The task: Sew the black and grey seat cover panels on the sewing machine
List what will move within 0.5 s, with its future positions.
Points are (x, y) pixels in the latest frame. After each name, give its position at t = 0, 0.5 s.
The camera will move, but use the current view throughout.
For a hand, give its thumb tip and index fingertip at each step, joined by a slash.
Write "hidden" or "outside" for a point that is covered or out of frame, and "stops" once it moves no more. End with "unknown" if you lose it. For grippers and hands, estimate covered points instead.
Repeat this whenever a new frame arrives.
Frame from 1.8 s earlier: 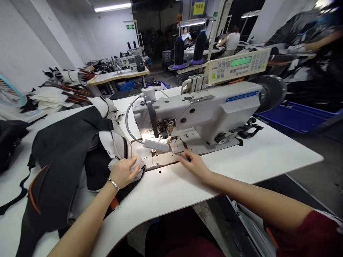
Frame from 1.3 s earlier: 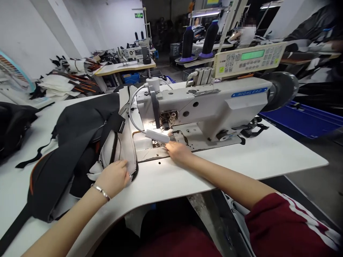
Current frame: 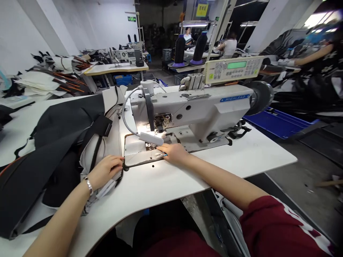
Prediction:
left hand: (122, 165)/(121, 170) (143, 152)/(140, 144)
right hand: (162, 156)/(156, 148) (160, 146)/(161, 142)

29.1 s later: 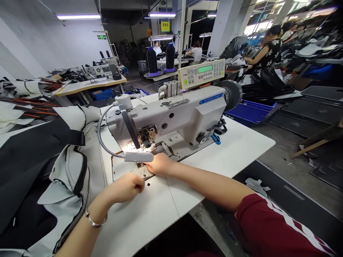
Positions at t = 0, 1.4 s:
black sewing thread: (173, 196) (186, 190)
left hand: (135, 191)/(138, 195) outside
right hand: (147, 165)/(145, 165) (224, 144)/(220, 140)

